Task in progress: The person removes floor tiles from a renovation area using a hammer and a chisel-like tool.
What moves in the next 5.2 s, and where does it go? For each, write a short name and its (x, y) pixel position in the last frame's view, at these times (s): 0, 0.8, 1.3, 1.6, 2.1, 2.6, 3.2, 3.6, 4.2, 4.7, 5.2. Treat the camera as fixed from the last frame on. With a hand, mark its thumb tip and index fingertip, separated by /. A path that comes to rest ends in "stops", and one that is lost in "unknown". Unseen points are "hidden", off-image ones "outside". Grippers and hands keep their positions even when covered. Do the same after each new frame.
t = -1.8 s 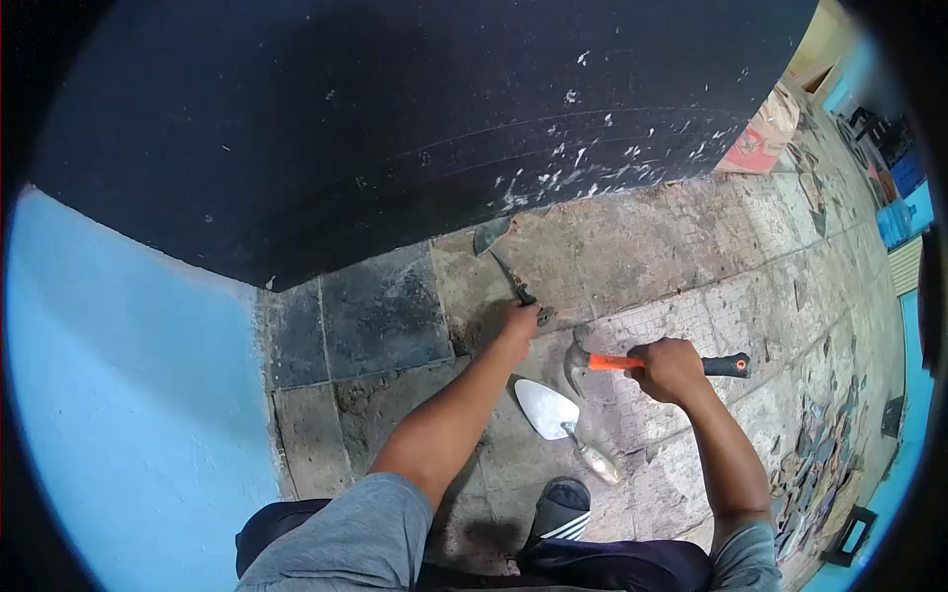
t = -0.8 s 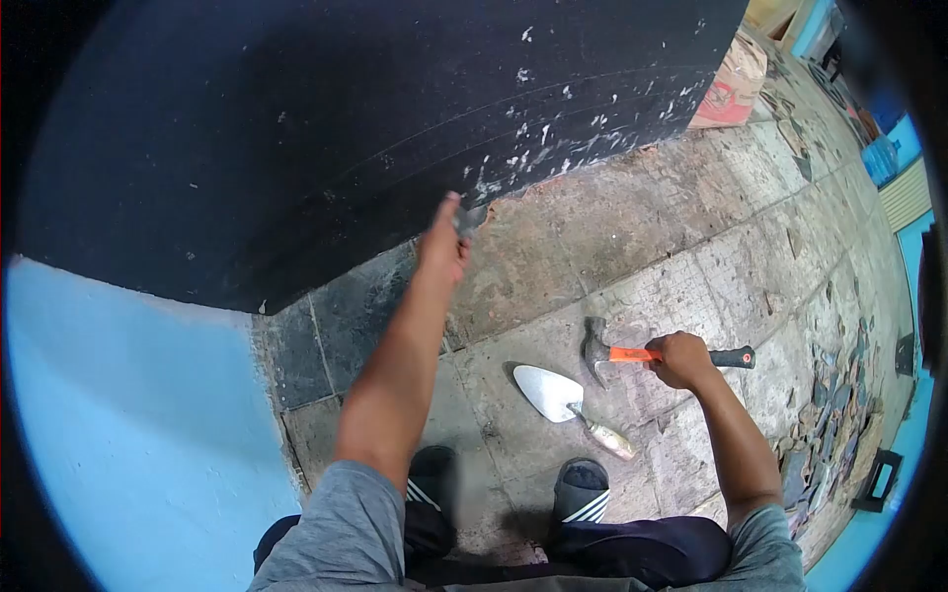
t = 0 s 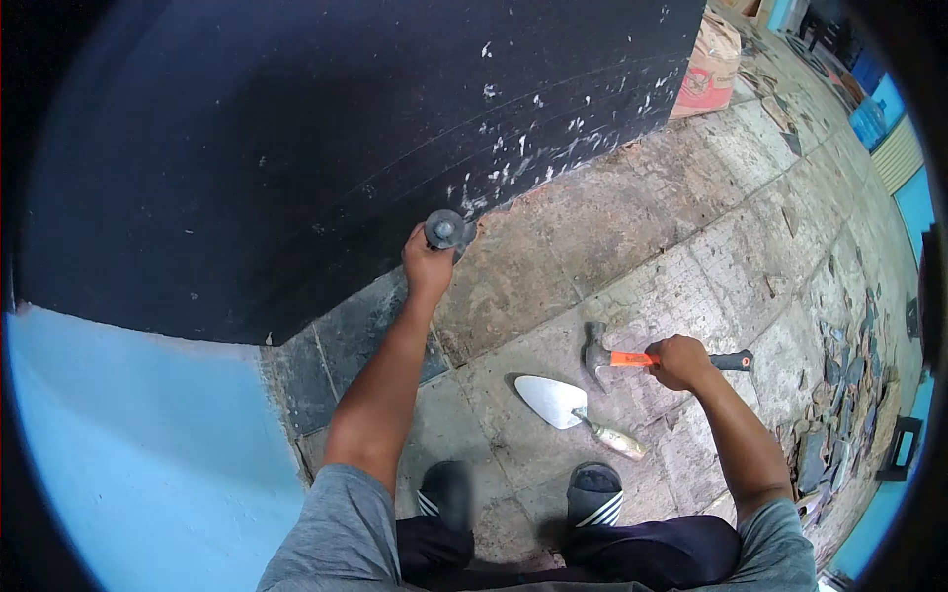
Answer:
claw hammer with orange and black handle: (646, 360) (605, 224) (555, 279) (591, 324) (523, 252) (622, 306) (674, 340) stops
chisel with round black hand guard: (443, 234) (460, 225) (459, 241) (433, 240) (432, 232) (477, 271) (513, 451) (437, 473) (441, 489) (479, 458) (474, 399)
steel trowel with wooden handle: (573, 411) (573, 411) (573, 411) (573, 411) (573, 411) (573, 411) (572, 413) (542, 320) (522, 287) (780, 313) (549, 397)
small dark grey tile shard: (470, 232) (470, 232) (470, 232) (470, 232) (470, 232) (470, 232) (470, 232) (470, 232) (486, 243) hidden hidden
left hand: (455, 237)/(449, 225) (470, 231)/(465, 217) (471, 243)/(467, 228) (444, 245)/(439, 234) (445, 239)/(440, 228) (477, 282)/(479, 260) (520, 467)/(517, 448) (447, 485)/(441, 473) (448, 498)/(442, 484) (482, 470)/(479, 454) (482, 412)/(475, 395)
right hand: (652, 368)/(652, 361) (592, 235)/(596, 228) (555, 294)/(570, 297) (586, 333)/(601, 340) (499, 241)/(508, 230) (622, 318)/(635, 317) (591, 445)/(601, 424) (566, 349)/(566, 329) (536, 314)/(541, 302) (769, 322)/(768, 319) (577, 422)/(574, 403)

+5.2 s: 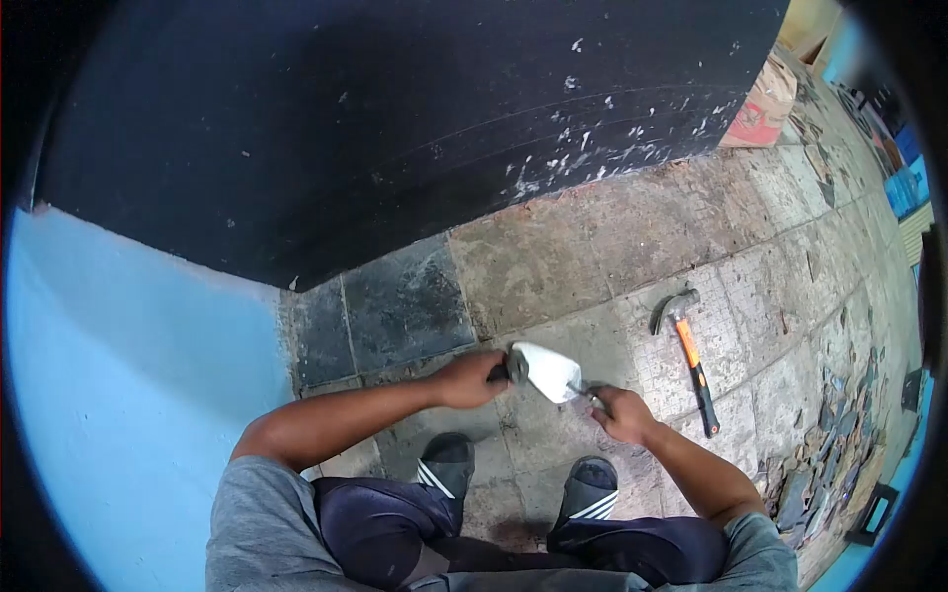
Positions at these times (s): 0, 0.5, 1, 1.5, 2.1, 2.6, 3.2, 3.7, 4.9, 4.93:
claw hammer with orange and black handle: (692, 354) (692, 347) (691, 354) (685, 335) (650, 195) (658, 244) (668, 213) (693, 326) (697, 363) (697, 363)
chisel with round black hand guard: (501, 371) (558, 188) (567, 199) (573, 199) (570, 170) (592, 222) (560, 178) (560, 213) (552, 498) (550, 497)
steel trowel with wooden handle: (567, 385) (571, 393) (571, 393) (571, 393) (571, 393) (571, 393) (571, 393) (571, 393) (540, 256) (540, 258)
left hand: (507, 386)/(502, 368) (569, 191)/(568, 179) (579, 205)/(581, 194) (572, 206)/(577, 196) (578, 186)/(571, 174) (579, 225)/(589, 216) (565, 192)/(563, 183) (563, 231)/(563, 219) (540, 518)/(558, 477) (537, 516)/(554, 475)
right hand: (593, 412)/(592, 393) (679, 346)/(685, 335) (686, 359)/(698, 340) (672, 323)/(675, 334) (632, 193)/(637, 190) (644, 251)/(650, 256) (635, 212)/(640, 217) (671, 327)/(680, 330) (553, 266)/(547, 271) (555, 265)/(548, 270)

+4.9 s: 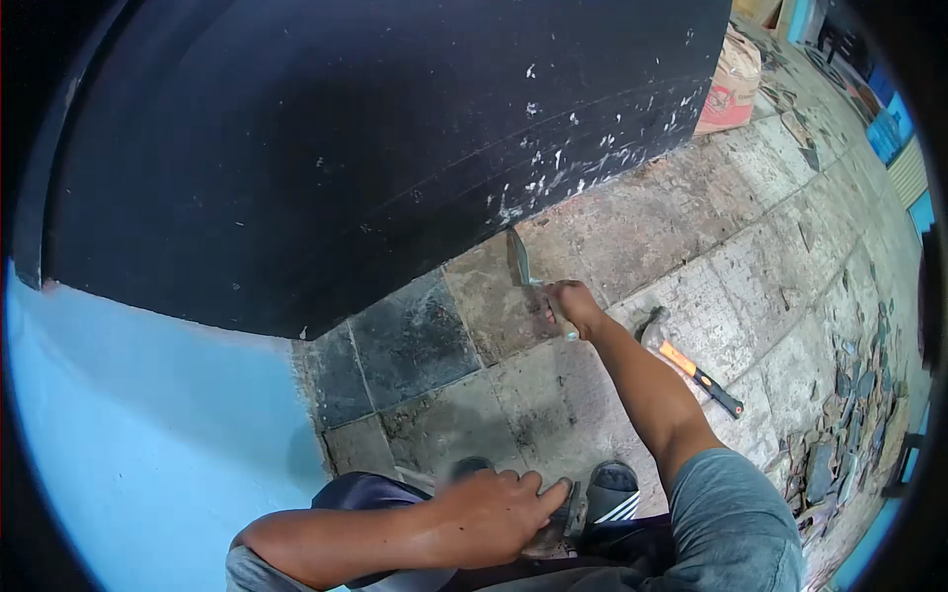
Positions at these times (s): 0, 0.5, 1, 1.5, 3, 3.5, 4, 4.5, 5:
claw hammer with orange and black handle: (686, 364) (686, 364) (686, 364) (686, 364) (660, 370) (673, 377) (675, 368) (676, 367) (660, 381)
chisel with round black hand guard: (555, 508) (554, 504) (556, 496) (555, 496) (555, 487) (511, 295) (459, 261) (472, 271) (486, 275)
steel trowel with wooden handle: (532, 280) (549, 267) (556, 264) (572, 262) (719, 263) stops
left hand: (545, 526)/(558, 487) (544, 518)/(556, 482) (547, 513)/(553, 477) (536, 515)/(553, 477) (539, 508)/(559, 478) (521, 312)/(517, 296) (479, 266)/(472, 261) (491, 286)/(479, 274) (500, 292)/(492, 274)
right hand: (546, 286)/(540, 291) (562, 274)/(556, 281) (572, 270)/(565, 279) (591, 267)/(584, 272) (672, 352)/(676, 324) (689, 398)/(697, 365) (687, 387)/(694, 358) (688, 384)/(692, 358) (676, 384)/(677, 377)

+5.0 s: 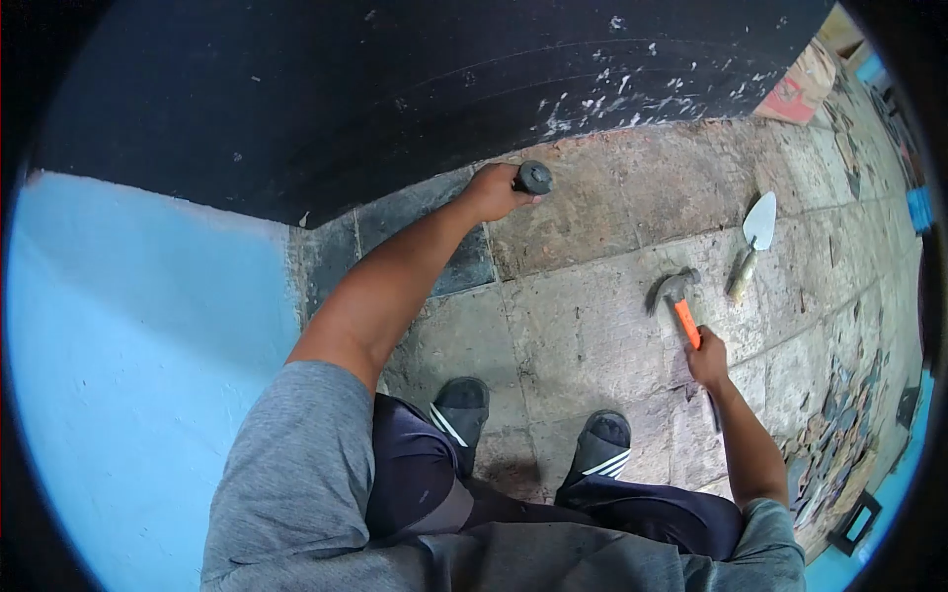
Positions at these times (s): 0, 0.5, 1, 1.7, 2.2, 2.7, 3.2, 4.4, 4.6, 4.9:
claw hammer with orange and black handle: (693, 337) (624, 334) (587, 310) (716, 182) (592, 249) (634, 297) (762, 187) (655, 310) (663, 308) (671, 309)
chisel with round black hand guard: (526, 181) (521, 177) (513, 176) (516, 178) (531, 198) (538, 195) (550, 185) (550, 201) (549, 194) (556, 201)
left hand: (539, 202)/(532, 181) (531, 196)/(525, 180) (519, 197)/(517, 180) (521, 200)/(519, 180) (531, 217)/(528, 196) (543, 217)/(533, 197) (552, 203)/(541, 188) (557, 214)/(554, 197) (552, 207)/(551, 188) (560, 214)/(556, 192)
right hand: (692, 347)/(693, 341) (625, 320)/(628, 330) (597, 314)/(595, 311) (705, 175)/(692, 183) (609, 231)/(611, 246) (641, 289)/(641, 305) (757, 173)/(743, 184) (645, 300)/(645, 314) stops

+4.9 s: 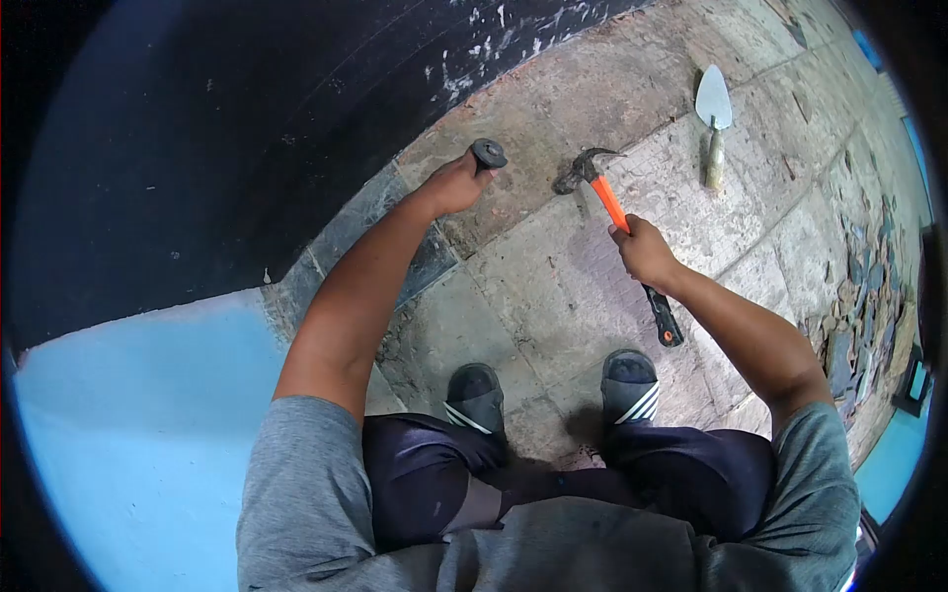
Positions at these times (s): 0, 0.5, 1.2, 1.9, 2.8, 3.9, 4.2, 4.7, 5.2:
claw hammer with orange and black handle: (624, 232) (630, 237) (647, 154) (599, 242) (659, 79) (646, 152) (574, 191) (609, 223) (632, 128)
chisel with round black hand guard: (481, 160) (495, 159) (498, 165) (420, 143) (462, 143) (473, 152) (474, 152) (441, 120) (454, 126)
left hand: (490, 171)/(479, 151) (502, 175)/(488, 156) (507, 181)/(493, 163) (438, 151)/(430, 143) (469, 157)/(462, 144) (479, 169)/(469, 156) (481, 170)/(470, 156) (454, 136)/(448, 126) (464, 141)/(454, 130)
right hand: (612, 229)/(620, 238) (616, 227)/(615, 239) (632, 140)/(637, 144) (585, 242)/(598, 247) (633, 64)/(636, 84) (627, 138)/(630, 151) (563, 189)/(571, 186) (597, 219)/(605, 224) (612, 108)/(619, 121)

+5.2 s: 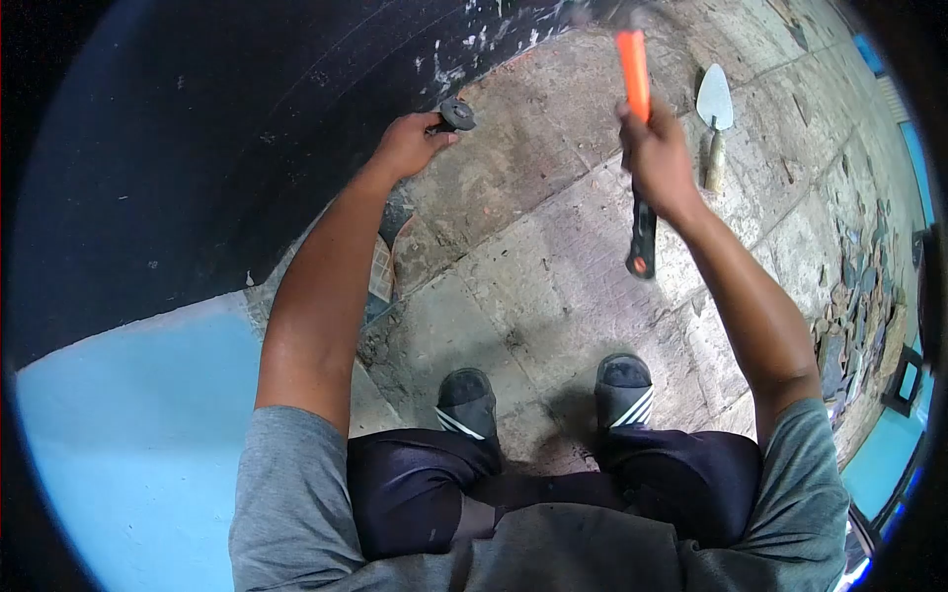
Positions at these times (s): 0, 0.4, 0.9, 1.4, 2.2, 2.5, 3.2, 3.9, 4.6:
claw hammer with orange and black handle: (640, 130) (541, 215) (586, 231) (599, 218) (556, 172) (583, 205) (665, 85) (600, 196) (659, 129)
chisel with round black hand guard: (446, 121) (407, 184) (400, 119) (422, 118) (429, 116) (441, 123) (447, 131) (450, 135) (442, 129)
left hand: (456, 138)/(446, 125) (412, 195)/(403, 177) (412, 129)/(407, 117) (432, 130)/(426, 119) (439, 127)/(430, 114) (450, 135)/(440, 115) (457, 146)/(446, 132) stops
right hand: (620, 109)/(625, 122) (531, 214)/(535, 210) (572, 232)/(585, 233) (583, 216)/(593, 223) (543, 168)/(553, 172) (567, 203)/(578, 205) (644, 64)/(643, 85) (581, 191)/(589, 200) (636, 111)/(639, 126)

